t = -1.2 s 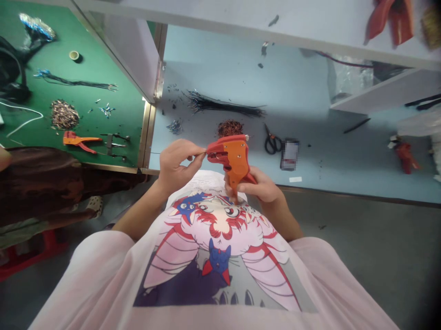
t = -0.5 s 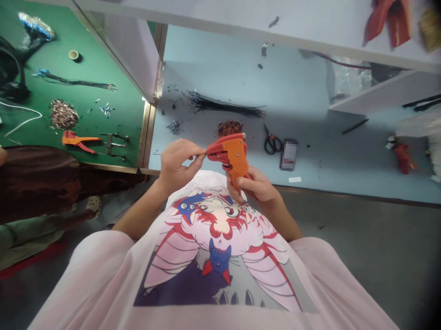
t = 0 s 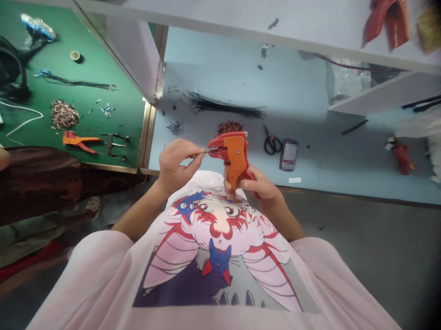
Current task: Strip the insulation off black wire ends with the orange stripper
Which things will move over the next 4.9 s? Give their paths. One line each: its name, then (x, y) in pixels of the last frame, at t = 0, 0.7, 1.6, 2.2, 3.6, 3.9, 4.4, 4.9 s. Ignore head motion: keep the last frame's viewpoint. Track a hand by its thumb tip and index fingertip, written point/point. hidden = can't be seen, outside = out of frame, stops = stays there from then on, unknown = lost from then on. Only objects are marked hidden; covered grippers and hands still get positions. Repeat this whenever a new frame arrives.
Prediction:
orange wire stripper: (235, 158) (233, 158) (233, 158) (231, 161) (228, 142) (207, 163) stops
single black wire: (192, 156) (192, 158) (193, 158) (191, 159) (183, 147) (187, 154) (191, 157) (184, 156)
left hand: (202, 154)/(204, 156) (203, 154)/(205, 156) (202, 154)/(204, 159) (201, 154)/(202, 158) (188, 147)/(190, 148) (194, 152)/(197, 154) (204, 159)/(206, 160) (189, 156)/(189, 162)
right hand: (240, 185)/(227, 178) (238, 185)/(228, 180) (235, 177)/(234, 184) (236, 181)/(227, 183) (224, 158)/(225, 150) (214, 168)/(213, 159) (219, 157)/(215, 152) (264, 146)/(264, 150)

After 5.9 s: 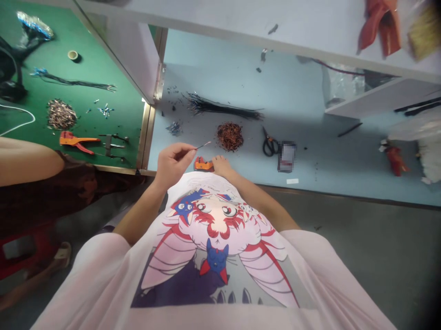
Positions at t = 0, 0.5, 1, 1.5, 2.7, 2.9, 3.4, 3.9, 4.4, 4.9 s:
orange wire stripper: (205, 165) (224, 150) (228, 157) (228, 161) (227, 161) (228, 160) (236, 155) (269, 133) (272, 135) (255, 144)
single black wire: (192, 150) (191, 149) (200, 159) (202, 160) (203, 161) (204, 161) (208, 156) (218, 142) (207, 144) (195, 142)
left hand: (194, 152)/(196, 151) (195, 151)/(198, 148) (209, 158)/(211, 158) (213, 162)/(217, 162) (216, 163)/(218, 162) (217, 163)/(219, 163) (223, 156)/(224, 157) (223, 143)/(224, 144) (216, 145)/(214, 146) (203, 142)/(201, 142)
right hand: (210, 172)/(212, 163) (228, 156)/(219, 154) (236, 168)/(216, 167) (230, 164)/(216, 173) (229, 160)/(221, 177) (229, 158)/(221, 177) (233, 155)/(225, 172) (245, 142)/(231, 146) (247, 145)/(235, 148) (234, 155)/(232, 152)

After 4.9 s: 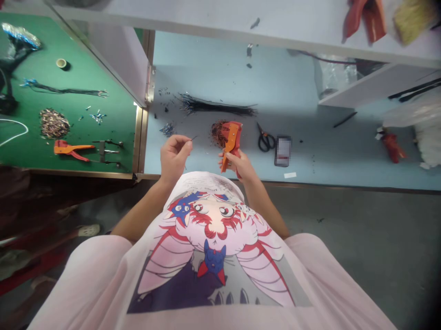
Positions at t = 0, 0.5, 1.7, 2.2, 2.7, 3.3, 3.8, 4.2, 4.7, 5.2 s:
orange wire stripper: (231, 143) (202, 153) (222, 152) (221, 154) (219, 158) (222, 156) (223, 159) (224, 160) (227, 160) (228, 156)
single black wire: (185, 143) (172, 149) (185, 150) (186, 151) (188, 154) (188, 153) (191, 156) (190, 158) (189, 158) (187, 157)
left hand: (192, 143)/(191, 143) (176, 149)/(175, 148) (191, 150)/(191, 150) (194, 152)/(193, 153) (194, 154)/(197, 155) (194, 154)/(197, 154) (198, 155)/(199, 158) stops
right hand: (226, 153)/(225, 151) (205, 159)/(205, 155) (225, 172)/(218, 166) (227, 176)/(217, 170) (224, 176)/(215, 174) (224, 173)/(217, 176) (226, 179)/(220, 179) (225, 179)/(223, 182) (229, 182)/(223, 179) (231, 182)/(220, 176)

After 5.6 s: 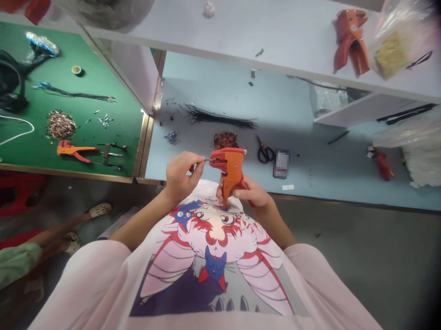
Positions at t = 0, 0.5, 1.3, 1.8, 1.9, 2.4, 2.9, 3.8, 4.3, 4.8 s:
orange wire stripper: (232, 169) (230, 170) (227, 170) (226, 170) (226, 171) (212, 161) (201, 170) (201, 170) (200, 170) (224, 157)
single black wire: (195, 164) (195, 165) (193, 167) (193, 166) (193, 166) (186, 165) (189, 168) (178, 155) (181, 155) (190, 155)
left hand: (203, 163)/(205, 163) (202, 164)/(205, 164) (201, 164)/(204, 165) (200, 165)/(204, 166) (200, 164)/(203, 164) (198, 163)/(200, 163) (200, 167)/(202, 166) (183, 155)/(181, 150) (187, 154)/(185, 153) (193, 155)/(193, 155)
right hand: (234, 194)/(221, 187) (231, 192)/(222, 189) (229, 189)/(223, 192) (225, 186)/(229, 190) (228, 187)/(225, 189) (215, 170)/(217, 163) (213, 161)/(210, 157) (218, 157)/(221, 155) (210, 177)/(212, 169) (236, 170)/(221, 165)

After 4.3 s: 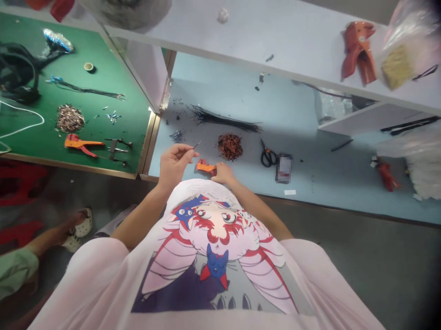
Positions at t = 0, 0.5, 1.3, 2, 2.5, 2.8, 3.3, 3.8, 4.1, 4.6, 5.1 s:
orange wire stripper: (206, 168) (242, 150) (239, 168) (235, 167) (232, 165) (233, 165) (208, 165) (203, 168) stops
single black wire: (188, 152) (197, 152) (199, 162) (197, 163) (197, 161) (196, 161) (186, 167) (196, 166) (195, 168) (170, 153) (197, 157)
left hand: (194, 151)/(192, 150) (200, 153)/(200, 153) (208, 160)/(210, 160) (206, 160)/(209, 161) (205, 160)/(207, 161) (204, 159)/(205, 161) (198, 164)/(202, 165) (205, 166)/(207, 166) (209, 170)/(209, 173) (172, 152)/(172, 152) (198, 156)/(199, 156)
right hand: (213, 177)/(215, 170) (241, 170)/(226, 165) (241, 190)/(225, 185) (237, 188)/(228, 191) (234, 184)/(229, 189) (242, 189)/(223, 186) (213, 173)/(213, 165) (220, 161)/(216, 155) (220, 166)/(220, 171) (268, 138)/(267, 142) (192, 161)/(194, 168)

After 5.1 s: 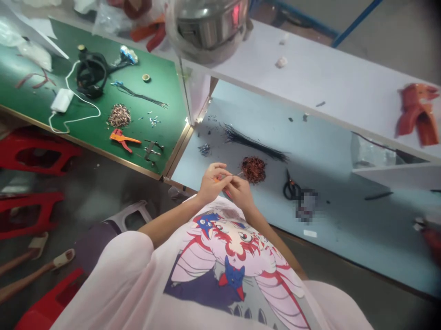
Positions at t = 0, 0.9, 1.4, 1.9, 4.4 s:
single black wire: (228, 177) (242, 173) (232, 171) (231, 170) (226, 171)
left hand: (230, 177)/(231, 177) (157, 101)/(158, 103) stops
right hand: (224, 180)/(223, 187) (240, 169)/(242, 176) (232, 166)/(233, 173) (228, 166)/(229, 174) (224, 168)/(225, 176)

